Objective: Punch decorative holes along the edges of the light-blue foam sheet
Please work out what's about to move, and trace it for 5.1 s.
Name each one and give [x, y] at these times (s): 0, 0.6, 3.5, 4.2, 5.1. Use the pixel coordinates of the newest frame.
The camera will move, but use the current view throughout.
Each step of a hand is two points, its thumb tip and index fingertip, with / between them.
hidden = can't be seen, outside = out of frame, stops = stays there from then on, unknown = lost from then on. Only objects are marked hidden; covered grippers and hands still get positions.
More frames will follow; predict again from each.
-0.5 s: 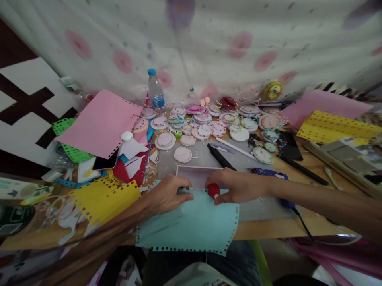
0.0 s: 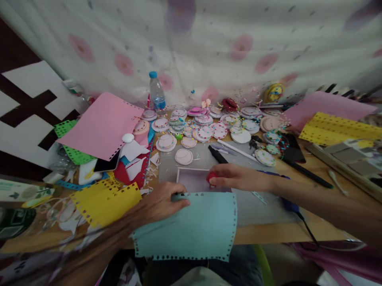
light-blue foam sheet: [188, 228] [186, 245] [197, 227] [196, 244] [197, 232]
small red craft punch: [212, 178] [209, 177] [244, 201] [232, 199] [205, 180]
left hand: [188, 201]/[186, 202] [193, 212]/[192, 213] [184, 202]/[185, 208] [188, 207]/[188, 211] [196, 191]/[198, 198]
right hand: [209, 181]/[210, 185] [209, 185]/[207, 183] [246, 204]/[238, 195] [234, 213]/[223, 192] [208, 183]/[194, 174]

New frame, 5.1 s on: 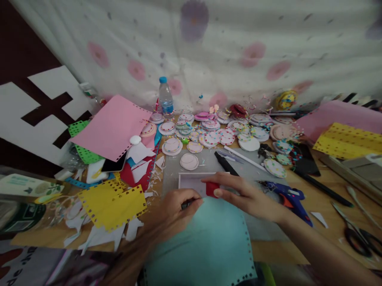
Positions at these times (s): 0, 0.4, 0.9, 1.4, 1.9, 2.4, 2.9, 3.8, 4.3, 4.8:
light-blue foam sheet: [202, 245] [195, 240] [196, 239] [196, 242] [197, 244] [196, 243] [198, 243] [198, 242] [196, 242] [197, 237]
small red craft punch: [213, 189] [207, 185] [206, 186] [212, 195] [212, 196] [211, 197] [209, 198] [214, 196] stops
left hand: [202, 200]/[204, 208] [200, 194]/[202, 199] [199, 193]/[201, 200] [202, 198]/[207, 202] [203, 198]/[207, 204] [202, 198]/[206, 203] [201, 199]/[206, 201] [201, 198]/[203, 203] stops
right hand: [216, 193]/[201, 182] [210, 187]/[196, 179] [210, 191]/[194, 187] [215, 208]/[205, 198] [218, 216]/[213, 204] [216, 215]/[212, 206] [214, 212]/[210, 204] [220, 214]/[214, 204] stops

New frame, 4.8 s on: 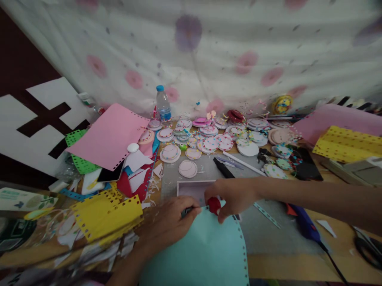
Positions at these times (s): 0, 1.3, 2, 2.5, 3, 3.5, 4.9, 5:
light-blue foam sheet: [197, 253] [201, 237] [193, 240] [184, 227] [165, 222] [198, 236] [196, 248] [200, 251]
small red craft punch: [214, 206] [214, 198] [219, 198] [215, 191] [220, 183] [222, 176] [237, 186] [232, 184]
left hand: [198, 209]/[201, 213] [194, 206]/[197, 212] [189, 206]/[190, 212] unknown
right hand: [224, 226]/[214, 214] [221, 217]/[214, 205] [223, 221]/[219, 207] [219, 210]/[216, 201] [223, 201]/[217, 195] [222, 189]/[216, 179] [238, 185]/[230, 183] [234, 181]/[226, 182]

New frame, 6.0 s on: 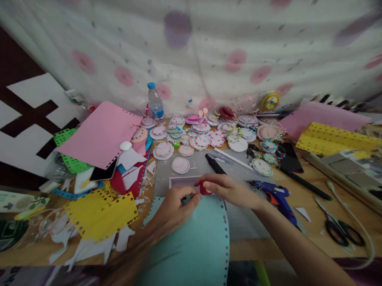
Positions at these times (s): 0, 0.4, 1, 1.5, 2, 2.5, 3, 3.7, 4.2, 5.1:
light-blue foam sheet: [190, 243] [189, 243] [183, 244] [190, 240] [188, 238] [191, 241] [194, 237] [192, 233] [192, 235] [189, 247]
small red craft punch: [205, 188] [204, 188] [205, 191] [204, 188] [201, 190] [196, 192] [201, 191] stops
left hand: [200, 195]/[201, 202] [199, 195]/[201, 202] [195, 192]/[198, 199] [194, 189]/[196, 193] [203, 195]/[200, 188] [201, 195]/[199, 196] [209, 188]/[206, 195] [214, 193]/[205, 196] [218, 193]/[205, 194] [210, 199]/[204, 200]
right hand: [202, 184]/[197, 190] [200, 184]/[195, 191] [203, 195]/[193, 186] [203, 200]/[202, 185] [204, 204]/[201, 179] [206, 190]/[210, 199] [207, 190]/[209, 197] [210, 189]/[210, 195] [209, 189]/[209, 195] [208, 198]/[207, 205]

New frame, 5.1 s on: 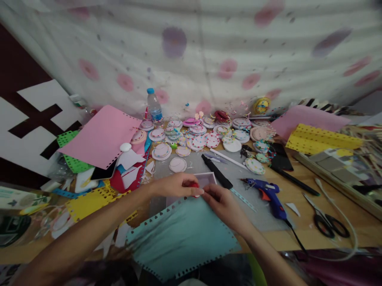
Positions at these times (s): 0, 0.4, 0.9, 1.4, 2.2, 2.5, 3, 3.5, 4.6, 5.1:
light-blue foam sheet: [184, 236] [185, 234] [187, 234] [189, 230] [186, 221] [186, 223] [189, 227] [191, 225] [195, 228] [194, 230]
small red craft punch: [195, 188] [194, 187] [194, 186] [178, 177] [149, 191] [179, 177] [184, 178] [179, 177] hidden hidden
left hand: [203, 192]/[199, 195] [199, 186]/[200, 190] [198, 195]/[200, 188] [181, 177]/[183, 175] [162, 175]/[159, 187] [194, 182]/[198, 182] [199, 186]/[199, 189] [195, 180]/[196, 180] [187, 201]/[194, 199] [190, 201]/[193, 199]
right hand: [201, 192]/[201, 199] [204, 189]/[205, 197] [206, 191]/[204, 195] [210, 187]/[208, 192] [209, 180]/[205, 182] [211, 184]/[204, 186] [212, 188]/[206, 190] [209, 183]/[205, 185] [205, 197]/[197, 194] [204, 198]/[198, 198]

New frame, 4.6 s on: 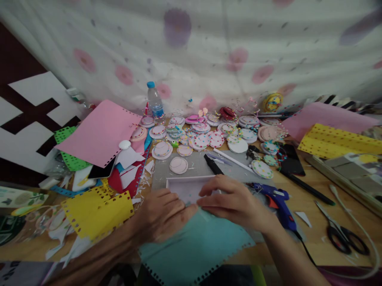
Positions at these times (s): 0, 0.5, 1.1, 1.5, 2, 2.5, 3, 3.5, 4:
light-blue foam sheet: [194, 245] [193, 247] [193, 252] [194, 250] [193, 251] [193, 253] [194, 256] [200, 265] [178, 264]
left hand: [187, 210]/[194, 208] [190, 210]/[194, 208] [193, 213]/[194, 212] [198, 209]/[200, 206] [195, 207]/[194, 209] [195, 210]/[196, 212] [191, 212]/[192, 217] [175, 244]/[184, 245] [158, 222]/[166, 222]
right hand: [207, 208]/[198, 205] [206, 209]/[199, 210] [206, 212]/[202, 216] [210, 207]/[206, 211] [207, 209]/[202, 210] [207, 211]/[203, 217] [211, 211]/[213, 220] [205, 190]/[208, 193] [221, 212]/[206, 197]

